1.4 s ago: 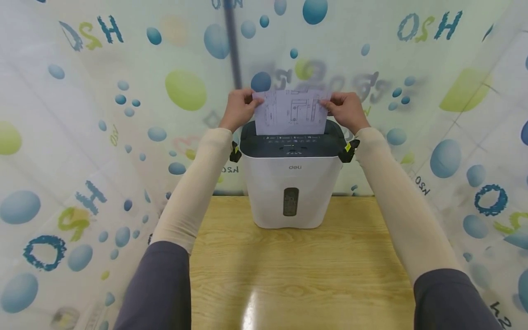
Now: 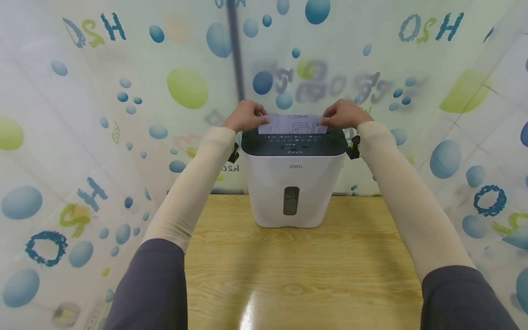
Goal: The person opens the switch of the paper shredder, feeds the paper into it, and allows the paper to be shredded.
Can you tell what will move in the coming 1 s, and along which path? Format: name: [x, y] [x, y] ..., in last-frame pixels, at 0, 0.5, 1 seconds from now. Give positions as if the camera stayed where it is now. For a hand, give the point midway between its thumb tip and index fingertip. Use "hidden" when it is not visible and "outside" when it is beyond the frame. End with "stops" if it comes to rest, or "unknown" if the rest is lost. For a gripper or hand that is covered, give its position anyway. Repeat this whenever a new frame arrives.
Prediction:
left hand: [263, 119] [268, 109] unknown

